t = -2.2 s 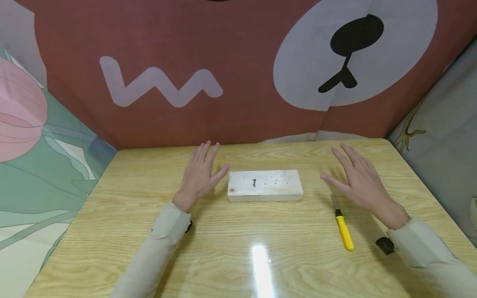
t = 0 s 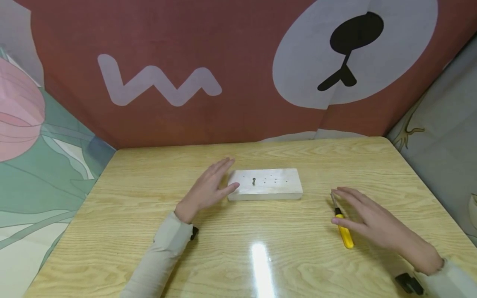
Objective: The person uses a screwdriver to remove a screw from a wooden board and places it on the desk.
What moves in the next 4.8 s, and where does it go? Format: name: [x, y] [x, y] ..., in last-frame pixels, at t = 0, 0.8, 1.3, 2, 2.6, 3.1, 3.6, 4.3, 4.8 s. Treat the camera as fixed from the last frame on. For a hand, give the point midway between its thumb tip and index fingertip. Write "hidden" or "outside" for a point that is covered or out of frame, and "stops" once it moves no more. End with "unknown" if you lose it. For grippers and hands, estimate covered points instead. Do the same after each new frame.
yellow-handled screwdriver: [343, 226] [343, 226] [343, 225] [344, 225] [344, 220] [342, 217] [343, 216] [341, 210] [343, 204]
left hand: [239, 171] [241, 179] [240, 183] [240, 184] unknown
right hand: [334, 205] [335, 217] [336, 223] [339, 224] [342, 225] [345, 224] [347, 221] [342, 212] [344, 206]

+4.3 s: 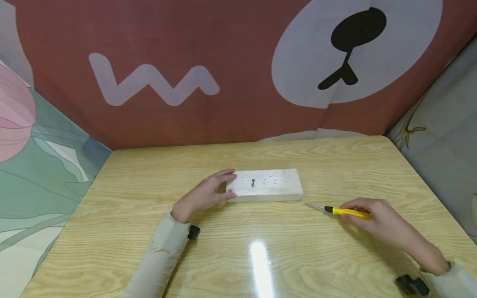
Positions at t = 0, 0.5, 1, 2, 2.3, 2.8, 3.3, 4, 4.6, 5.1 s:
yellow-handled screwdriver: [342, 212] [344, 206] [343, 199] [325, 179] [316, 172] [303, 166] [292, 160] [278, 155] [260, 160] [258, 161]
right hand: [343, 214] [346, 208] [344, 201] [327, 181] [319, 175] [304, 168] [294, 161] [276, 156] [258, 159] [256, 160]

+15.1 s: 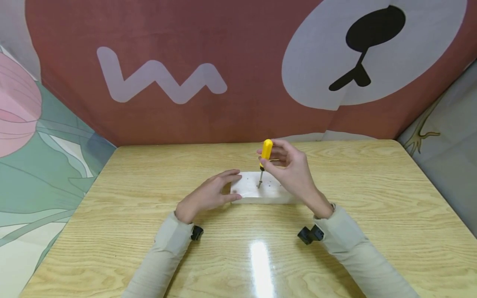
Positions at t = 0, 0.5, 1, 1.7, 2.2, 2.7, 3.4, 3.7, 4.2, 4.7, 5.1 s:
yellow-handled screwdriver: [265, 156] [270, 154] [276, 154] [296, 152] [308, 155] [314, 157] stops
small metal screw: [259, 184] [259, 183] [259, 183] [259, 183] [260, 181] [260, 182] [259, 184] [253, 181] [242, 171] [234, 161] [232, 161]
left hand: [244, 186] [244, 186] [247, 185] [260, 179] [266, 180] [266, 183] [263, 184] [258, 177] [245, 167] [236, 165] [233, 166]
right hand: [264, 154] [268, 152] [275, 151] [294, 149] [305, 151] [312, 154] stops

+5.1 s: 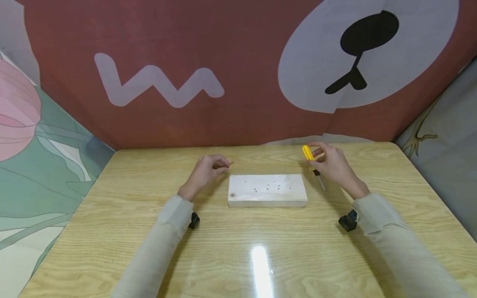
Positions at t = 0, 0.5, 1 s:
small metal screw: [230, 164] [227, 167] [223, 173]

